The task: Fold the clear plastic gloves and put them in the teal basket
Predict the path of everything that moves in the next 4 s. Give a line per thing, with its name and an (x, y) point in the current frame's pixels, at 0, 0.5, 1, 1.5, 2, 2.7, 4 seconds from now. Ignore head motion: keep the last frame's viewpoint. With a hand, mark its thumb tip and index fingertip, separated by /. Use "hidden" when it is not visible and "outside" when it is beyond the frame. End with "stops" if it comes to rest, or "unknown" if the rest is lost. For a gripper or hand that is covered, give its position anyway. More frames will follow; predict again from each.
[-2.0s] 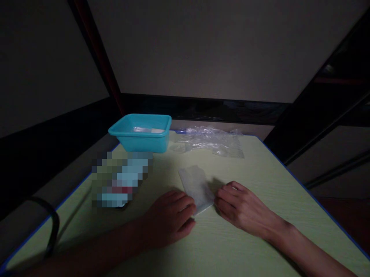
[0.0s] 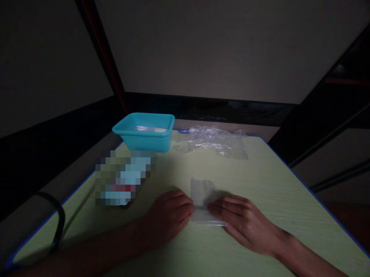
folded clear plastic glove: (204, 202) (207, 194) (205, 191) (202, 195) (202, 195) (201, 194) (203, 192)
left hand: (190, 209)/(194, 214) (190, 199)/(191, 201) (189, 197)/(191, 181) (199, 228)/(206, 191) (200, 233)/(203, 191) (198, 231)/(202, 192) (194, 220)/(201, 190)
right hand: (220, 220)/(208, 216) (214, 193)/(220, 202) (217, 193)/(217, 174) (206, 228)/(200, 188) (205, 233)/(200, 190) (205, 234)/(201, 191) (216, 206)/(208, 203)

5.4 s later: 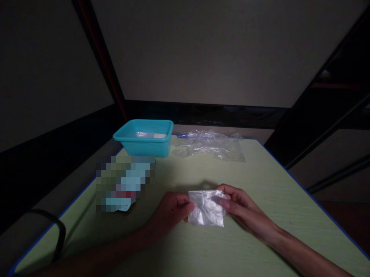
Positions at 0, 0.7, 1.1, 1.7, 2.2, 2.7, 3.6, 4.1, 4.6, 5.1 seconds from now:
folded clear plastic glove: (206, 208) (203, 203) (202, 202) (201, 206) (202, 205) (202, 203) (202, 201) (202, 202) (202, 205) (203, 206)
left hand: (195, 205)/(192, 217) (194, 203)/(194, 192) (192, 201)/(192, 177) (195, 209)/(200, 194) (195, 210)/(199, 186) (195, 207)/(201, 186) (162, 145)/(156, 146) (164, 152)/(158, 151) (158, 146)/(151, 146) (147, 145)/(141, 143)
right hand: (217, 201)/(215, 202) (203, 203)/(207, 206) (205, 205)/(204, 183) (204, 208)/(197, 194) (204, 207)/(198, 185) (203, 205)/(198, 184) (203, 203)/(198, 189) (204, 200)/(199, 189) (204, 201)/(199, 192) (204, 202)/(199, 194)

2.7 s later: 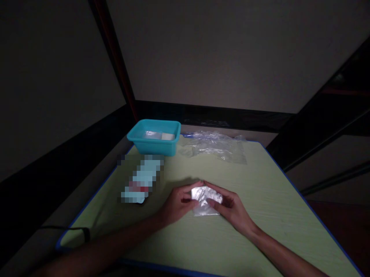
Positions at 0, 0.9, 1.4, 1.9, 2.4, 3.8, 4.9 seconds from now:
folded clear plastic glove: (206, 200) (206, 198) (206, 199) (206, 201) (207, 202) (237, 202) (186, 154)
teal plastic basket: (155, 137) (155, 137) (155, 137) (155, 137) (156, 138) (190, 155) (199, 167)
left hand: (201, 203)/(206, 185) (171, 146)/(166, 147) (173, 153)/(168, 152) (168, 148)/(162, 148) (157, 146)/(153, 145) (170, 154)/(170, 154) (175, 162)/(178, 163)
right hand: (207, 202)/(204, 184) (208, 200)/(203, 188) (208, 198)/(204, 188) (208, 198)/(203, 190) (208, 199)/(203, 191) (237, 194)/(231, 185) (192, 150)/(187, 152)

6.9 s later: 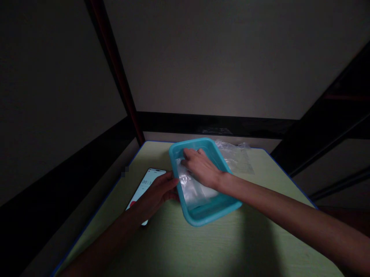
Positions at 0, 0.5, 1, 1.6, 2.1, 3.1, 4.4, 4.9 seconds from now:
folded clear plastic glove: (187, 171) (186, 167) (186, 168) (186, 168) (183, 167) (153, 148) stops
teal plastic basket: (205, 182) (205, 182) (205, 182) (205, 182) (204, 180) (168, 149) (157, 152) (157, 152)
clear plastic glove: hidden hidden hidden hidden hidden hidden (221, 161) (211, 203)
left hand: (182, 180)/(185, 179) (183, 180)/(185, 180) (183, 180)/(185, 181) (183, 180)/(185, 180) (182, 178)/(185, 176) (161, 158)/(158, 159) (196, 187)/(193, 182) (203, 192)/(194, 181)
right hand: (184, 166)/(186, 169) (188, 170)/(190, 166) (185, 172)/(181, 175) (187, 183)/(177, 174) (190, 184)/(180, 180) (198, 167)/(189, 167) (227, 173)/(221, 164) (224, 204)/(217, 202)

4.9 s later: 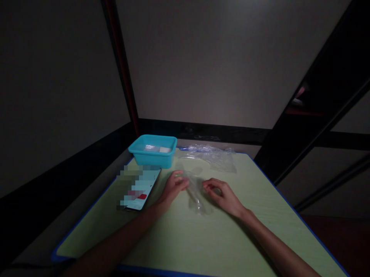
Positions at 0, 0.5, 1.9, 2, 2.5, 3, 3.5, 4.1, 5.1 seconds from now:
clear plastic glove: (196, 191) (195, 211) (196, 200) (197, 200) (196, 198) (201, 206) (203, 213) (208, 218) (208, 220)
left hand: (190, 183)/(183, 175) (195, 192)/(190, 186) (194, 209)/(190, 178) (195, 209)/(188, 178) (206, 245)/(215, 212) (213, 240)/(219, 231) (219, 254)/(225, 245) (207, 221)/(210, 216) (207, 225)/(209, 208)
right hand: (205, 190)/(201, 190) (202, 201)/(197, 191) (234, 184)/(224, 184) (237, 184)/(224, 181) (229, 189)/(213, 177) (215, 193)/(202, 186) (201, 198)/(198, 184) (206, 194)/(199, 179) (207, 194)/(194, 188)

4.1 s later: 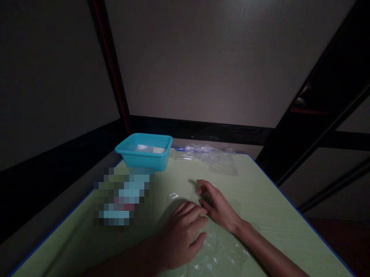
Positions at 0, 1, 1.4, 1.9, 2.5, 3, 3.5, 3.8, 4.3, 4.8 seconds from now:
clear plastic glove: (207, 231) (207, 234) (206, 232) (194, 224) (193, 221) (194, 220) (193, 221) (194, 222) stops
left hand: (206, 236)/(210, 229) (206, 240)/(208, 219) (205, 240)/(207, 216) (195, 219)/(199, 202) (205, 250)/(212, 222) outside/(225, 243) outside/(226, 250) outside/(230, 261) outside/(233, 276) (233, 230)/(226, 200)
right hand: (205, 201)/(196, 183) (205, 201)/(191, 193) (220, 198)/(201, 177) (216, 195)/(204, 186) (214, 194)/(205, 181) (203, 202)/(190, 193) (203, 194)/(199, 179) (206, 190)/(202, 177) (208, 186)/(203, 175) (215, 189)/(206, 179)

